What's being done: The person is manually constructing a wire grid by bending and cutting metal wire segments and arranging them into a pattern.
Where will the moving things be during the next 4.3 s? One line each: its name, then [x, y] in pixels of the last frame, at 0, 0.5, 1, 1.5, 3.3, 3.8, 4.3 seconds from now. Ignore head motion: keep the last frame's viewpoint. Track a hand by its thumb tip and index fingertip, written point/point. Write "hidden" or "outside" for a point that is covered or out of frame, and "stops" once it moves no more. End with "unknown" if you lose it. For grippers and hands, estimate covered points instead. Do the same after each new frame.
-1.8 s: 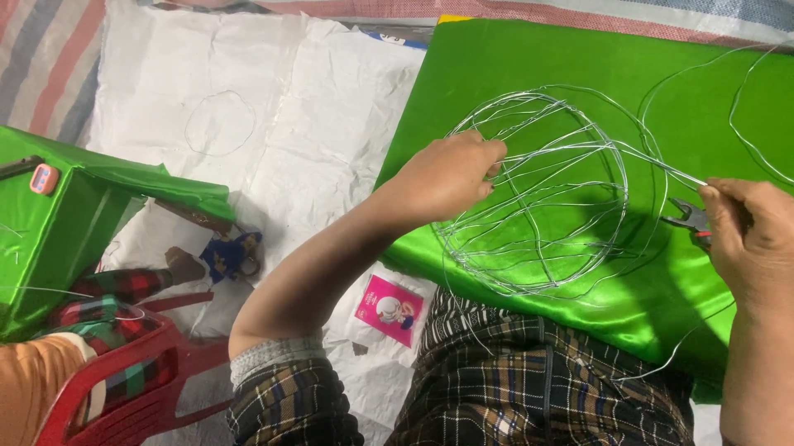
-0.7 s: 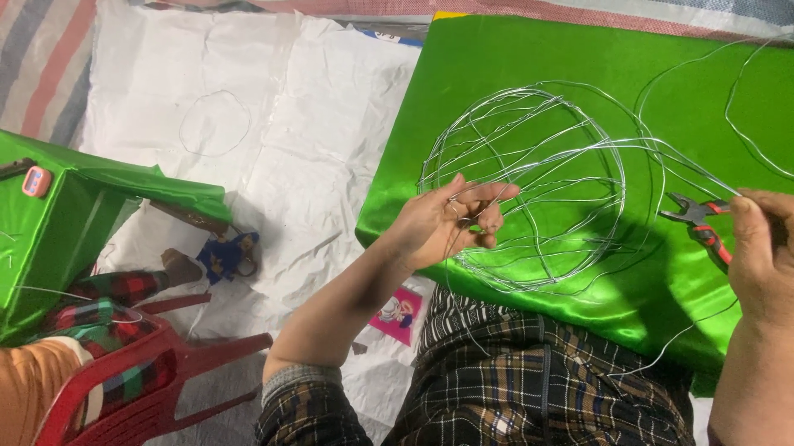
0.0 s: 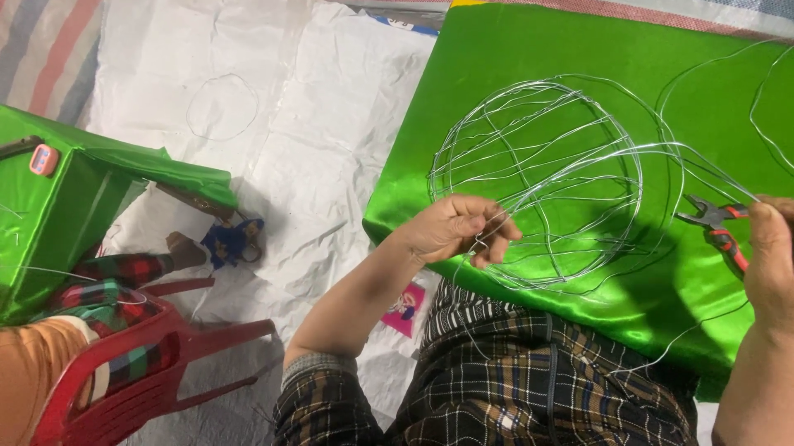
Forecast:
long silver wire strand: [620, 150] [631, 158] [634, 169] [648, 141] [561, 310] [504, 301] [631, 363]
left hand: [489, 222]/[513, 235] [477, 213]/[502, 232] [480, 235]/[505, 230] [467, 189]/[488, 191] [377, 163]/[387, 149] [240, 258]/[249, 257] [309, 251]/[278, 257]

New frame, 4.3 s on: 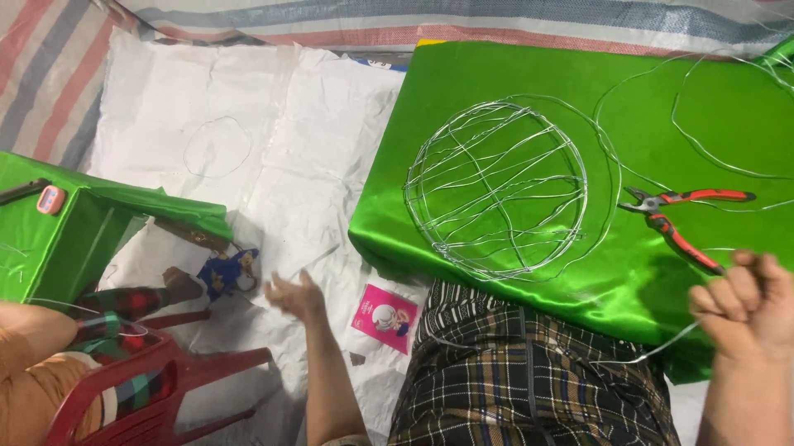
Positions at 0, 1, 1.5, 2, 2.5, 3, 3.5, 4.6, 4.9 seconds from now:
round wire grid: [496, 191] [513, 196] [486, 159] stops
red and black pliers: [667, 212] [667, 212] [667, 212] [667, 212] [667, 212] [667, 212] [667, 212] [718, 233] [731, 239]
long silver wire strand: [608, 361] [589, 327] [587, 336] [606, 279] [592, 225] [598, 236] [596, 231] [552, 221] [550, 225]
left hand: [299, 276]/[270, 283] [432, 203]/[421, 184] [408, 148]/[403, 136] [588, 286]/[599, 274] [577, 237]/[589, 233] [583, 247]/[592, 252] [590, 240]/[602, 241] [553, 230]/[566, 226] [546, 232]/[557, 234]
right hand: [585, 311]/[577, 317] [668, 280]/[647, 279] [677, 287]/[653, 283] [627, 268]/[602, 251] [628, 194]/[598, 209] [591, 216]/[576, 214] [596, 216]/[578, 221] unknown

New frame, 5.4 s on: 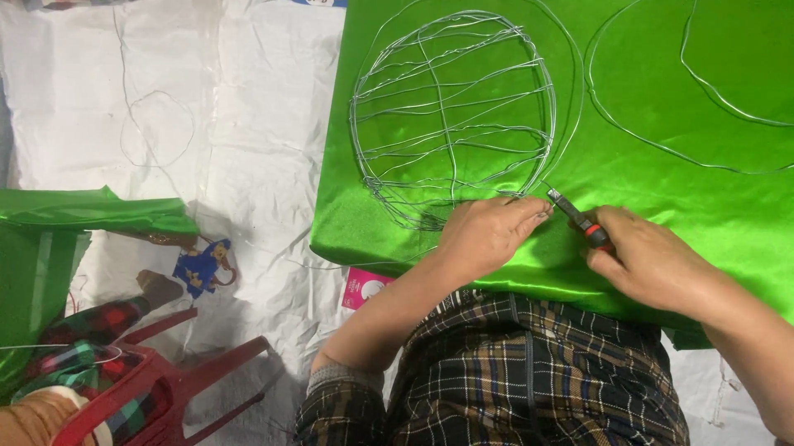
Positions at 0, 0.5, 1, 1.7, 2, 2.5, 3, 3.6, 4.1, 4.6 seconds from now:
red and black pliers: [586, 225] [565, 220] [554, 223] [544, 220] [560, 224] [553, 226] [526, 244] [517, 246] [532, 235] [552, 228]
long silver wire strand: [543, 208] [528, 194] [515, 198] [511, 201] [518, 204] [513, 213] [497, 227] [488, 221] [492, 216] [510, 213]
left hand: [539, 218]/[545, 212] [524, 201]/[520, 212] [512, 200]/[504, 208] [509, 207]/[504, 218] [514, 215]/[516, 223] [507, 228]/[512, 244] [495, 236]/[492, 260] [480, 226]/[486, 258] [487, 229]/[473, 244] [514, 230]/[495, 239]
right hand: [591, 255]/[598, 247] [564, 240]/[585, 217] [553, 242]/[549, 210] [545, 236]/[550, 200] [565, 253]/[551, 201] [550, 254]/[530, 242] [534, 268]/[503, 261] [507, 270]/[503, 275] [534, 259]/[518, 206] [554, 256]/[532, 224]

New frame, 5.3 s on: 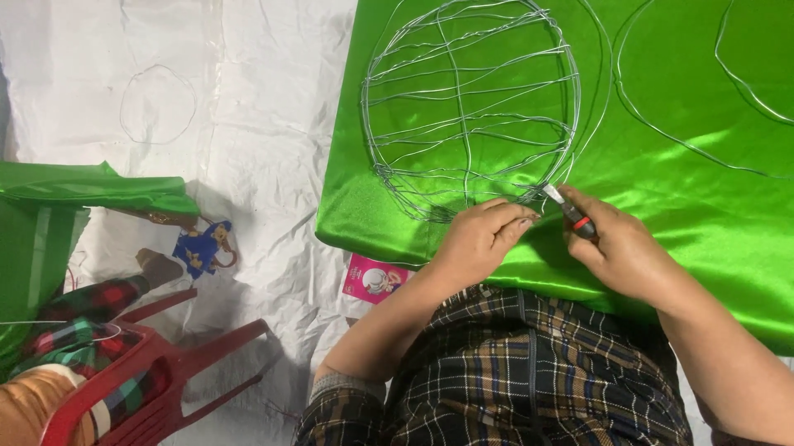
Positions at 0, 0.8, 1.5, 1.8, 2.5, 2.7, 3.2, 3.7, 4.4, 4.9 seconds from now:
red and black pliers: [577, 218] [555, 207] [550, 195] [552, 195] [553, 196] [554, 195] [560, 220] [563, 223] [561, 230] [566, 262]
long silver wire strand: [540, 211] [521, 180] [524, 172] [525, 178] [531, 178] [531, 181] [523, 203] [522, 202] [528, 221] [532, 291]
left hand: [523, 225]/[532, 220] [509, 193]/[514, 175] [519, 183]/[519, 166] [518, 187]/[523, 182] [529, 188]/[527, 178] [527, 190]/[532, 183] [517, 210]/[531, 210] [511, 209]/[528, 210] [515, 228]/[530, 235] [520, 284]/[534, 297]
right hand: [570, 246]/[561, 190] [555, 242]/[573, 174] [556, 222]/[573, 167] [554, 225]/[564, 167] [551, 222]/[570, 172] [552, 223]/[562, 174] [555, 245]/[542, 197] [559, 249]/[546, 195] [549, 248]/[541, 196] [546, 224]/[548, 222]

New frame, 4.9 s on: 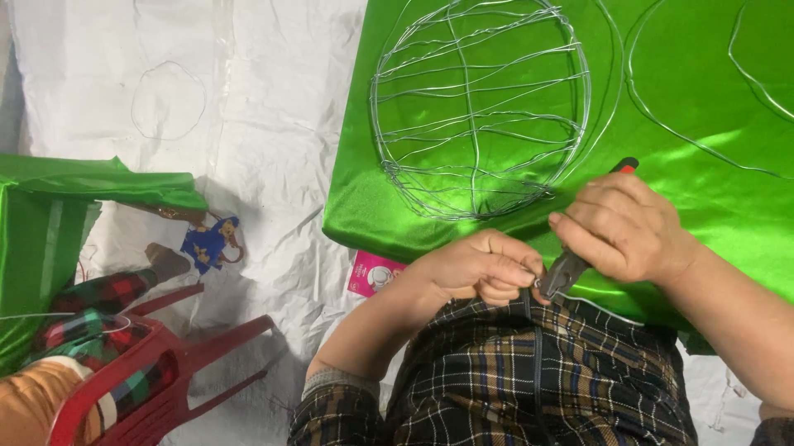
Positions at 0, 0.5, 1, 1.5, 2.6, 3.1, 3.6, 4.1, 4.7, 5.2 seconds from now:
red and black pliers: [576, 258] [572, 253] [602, 230] [608, 227] [676, 224] [676, 224] [676, 224] [605, 226] [640, 194] [562, 231]
long silver wire strand: [541, 286] [523, 290] [509, 264] [519, 252] [582, 221] [577, 228] [597, 253] [514, 185] [512, 181] [532, 187]
left hand: [528, 279]/[543, 292] [513, 288]/[519, 303] [495, 262]/[487, 276] [504, 258]/[502, 265] [573, 232]/[566, 233] [563, 225]/[558, 239] [582, 258]/[585, 260] [504, 185]/[511, 196] [503, 189]/[510, 185] [525, 197]/[526, 196]
right hand: [556, 219]/[558, 217] [548, 238]/[537, 228] [593, 246]/[576, 191] [583, 245]/[582, 201] [637, 195]/[620, 208] [641, 204]/[619, 208] [666, 268]/[639, 264] [612, 266]/[616, 222] [647, 227]/[658, 210] [554, 275]/[571, 266]

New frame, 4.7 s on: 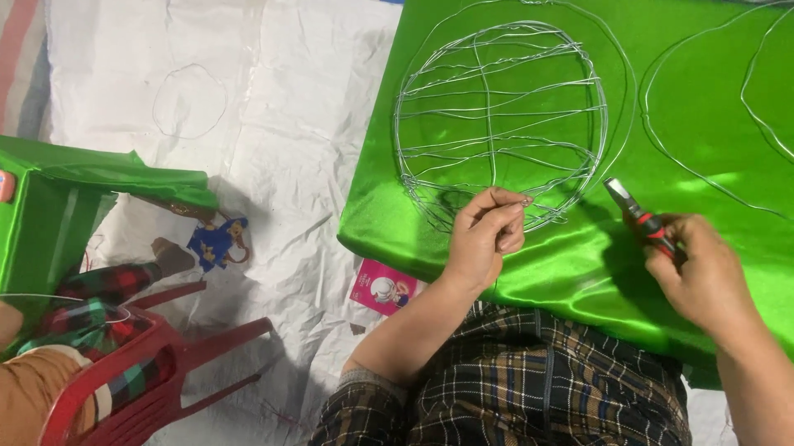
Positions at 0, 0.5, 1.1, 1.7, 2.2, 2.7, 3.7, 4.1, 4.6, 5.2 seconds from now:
red and black pliers: [646, 223] [571, 253] [565, 252] [566, 256] [569, 255] [563, 254] [575, 255] [572, 257] [578, 270] [576, 266]
long silver wire strand: [526, 202] [544, 209] [548, 222] [547, 220] [551, 225] [547, 219] [557, 221] [548, 233] [547, 257] [536, 251]
left hand: [516, 209]/[523, 205] [537, 218]/[538, 217] [545, 224]/[545, 229] [544, 225]/[542, 234] [547, 228]/[546, 233] [544, 221]/[540, 234] [552, 229]/[554, 226] [542, 236]/[549, 241] [535, 263]/[543, 272] [521, 257]/[535, 264]
right hand: [651, 256]/[663, 240] [561, 295]/[577, 288] [548, 280]/[564, 281] [554, 283]/[559, 282] [554, 271]/[570, 271] [550, 274]/[564, 266] [554, 272]/[558, 250] [559, 276]/[561, 243] [570, 287]/[561, 251] [569, 286]/[552, 240]

